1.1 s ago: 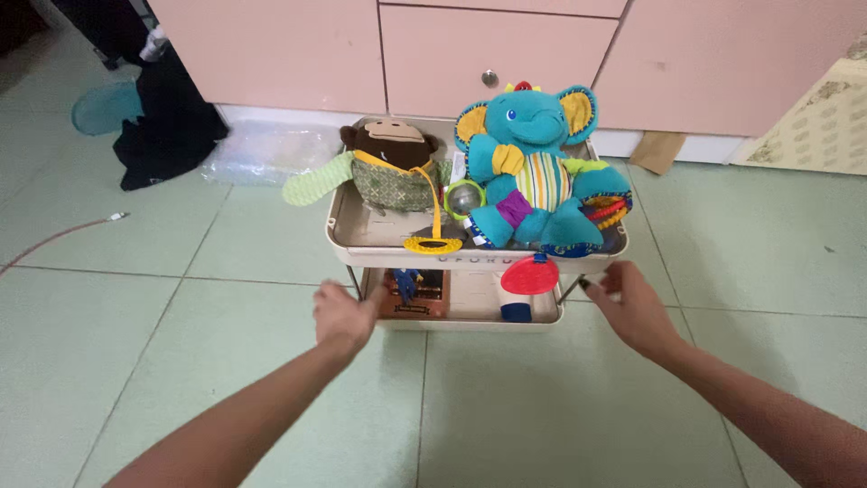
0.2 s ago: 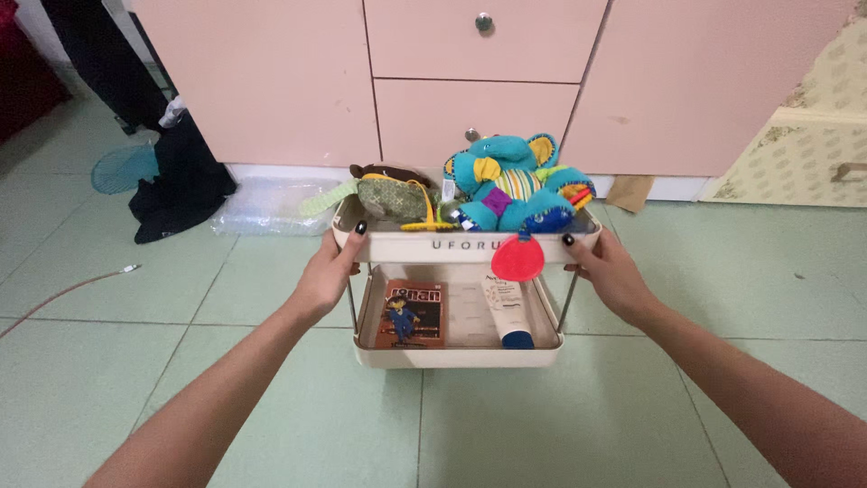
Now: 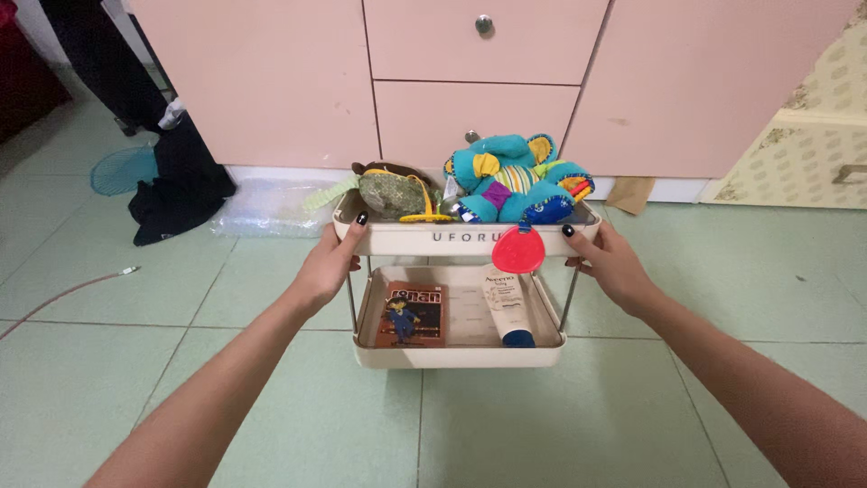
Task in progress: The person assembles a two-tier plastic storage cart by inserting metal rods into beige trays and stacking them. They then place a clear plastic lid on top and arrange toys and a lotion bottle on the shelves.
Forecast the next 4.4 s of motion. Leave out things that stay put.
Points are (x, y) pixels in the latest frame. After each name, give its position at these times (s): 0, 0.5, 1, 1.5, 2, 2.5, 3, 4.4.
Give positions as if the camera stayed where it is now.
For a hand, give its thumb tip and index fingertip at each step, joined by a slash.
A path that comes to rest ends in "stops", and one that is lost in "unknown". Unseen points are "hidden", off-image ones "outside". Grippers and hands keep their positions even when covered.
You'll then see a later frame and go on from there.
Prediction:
beige two-tier storage cart with toys: (463, 258) (453, 268) (465, 274) (485, 279) (480, 276) (514, 281) (523, 270) (517, 245)
left hand: (359, 221)/(355, 233) (342, 236)/(342, 228) (374, 298)/(355, 270) (355, 274)/(356, 263) (384, 247)/(390, 256) (481, 316)/(492, 339) (489, 306)/(494, 303) (367, 204)/(396, 211)
right hand: (573, 232)/(572, 236) (561, 259)/(573, 251) (580, 285)/(580, 259) (567, 280)/(564, 275) (554, 284)/(552, 269) (605, 234)/(611, 252) (683, 243)/(668, 261) (635, 210)/(623, 219)

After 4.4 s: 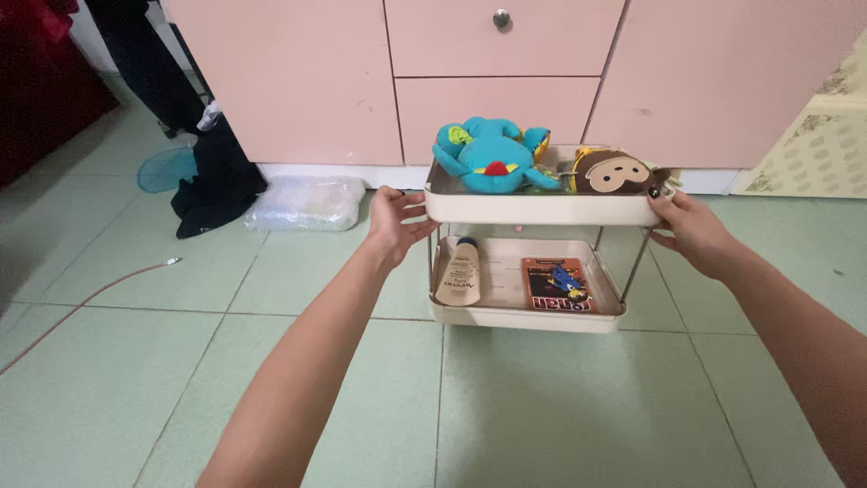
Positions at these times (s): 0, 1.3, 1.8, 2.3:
left hand: (396, 194)/(423, 200) (390, 223)/(412, 230) (419, 241)/(417, 239) (420, 200)/(407, 184)
right hand: (656, 196)/(644, 206) (646, 248)/(639, 234) (652, 256)/(652, 233) (673, 241)/(695, 214)

